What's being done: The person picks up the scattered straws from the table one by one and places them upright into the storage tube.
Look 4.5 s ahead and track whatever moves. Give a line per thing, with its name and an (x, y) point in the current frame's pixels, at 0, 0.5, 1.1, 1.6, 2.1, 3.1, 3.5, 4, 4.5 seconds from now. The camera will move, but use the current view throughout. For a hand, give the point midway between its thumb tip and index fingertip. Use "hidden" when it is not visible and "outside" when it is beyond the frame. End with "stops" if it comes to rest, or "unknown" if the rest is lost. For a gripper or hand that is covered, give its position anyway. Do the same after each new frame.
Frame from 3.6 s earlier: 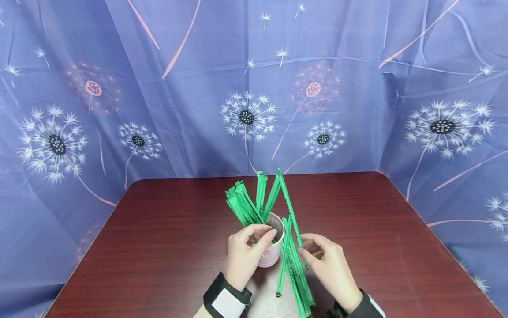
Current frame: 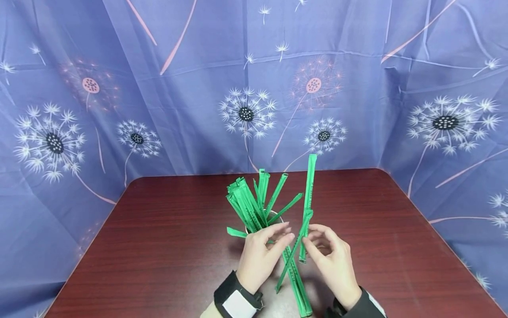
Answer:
green wrapped straw: (307, 208) (288, 217) (279, 212) (260, 200) (268, 208) (278, 209) stops
green wrapped straw: (294, 251) (285, 256) (277, 298) (277, 298) (277, 298) (280, 310) (268, 295) (274, 229) (260, 219)
left hand: (294, 229) (293, 215) (285, 212) (265, 204) (267, 208) (270, 210) (274, 217) (285, 232) (262, 208)
right hand: (307, 233) (294, 244) (283, 265) (277, 279) (276, 285) (288, 299) (296, 281) (293, 264) (290, 268)

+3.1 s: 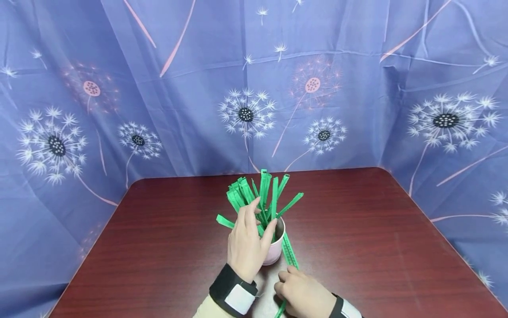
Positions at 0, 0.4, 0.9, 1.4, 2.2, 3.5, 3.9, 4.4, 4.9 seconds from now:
green wrapped straw: (281, 310) (269, 295) (274, 229) (260, 219) (257, 213) hidden hidden hidden hidden
green wrapped straw: hidden hidden hidden hidden (303, 270) (307, 234) (295, 224) (274, 226) (247, 214)
left hand: (270, 210) (274, 217) (285, 231) (261, 208) (263, 216) (270, 216) (284, 222) (278, 219) (247, 205)
right hand: (289, 299) (297, 281) (293, 264) (290, 268) (305, 268) (307, 249) (296, 244) (288, 253) (292, 259)

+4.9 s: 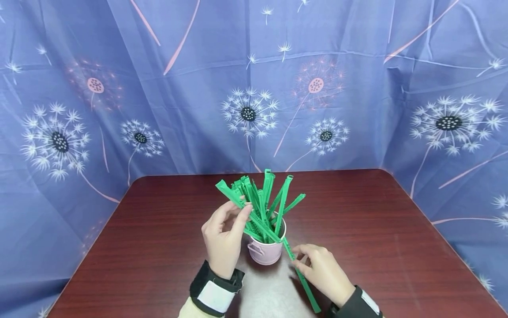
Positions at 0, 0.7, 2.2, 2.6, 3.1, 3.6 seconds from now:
green wrapped straw: (249, 213) (270, 221) hidden hidden hidden hidden
green wrapped straw: (300, 274) (302, 273) (302, 219) (279, 229) (256, 215) (269, 223)
left hand: (249, 204) (278, 223) (285, 233) (287, 232) (263, 218) (277, 228)
right hand: (293, 259) (303, 269) (303, 238) (293, 248) stops

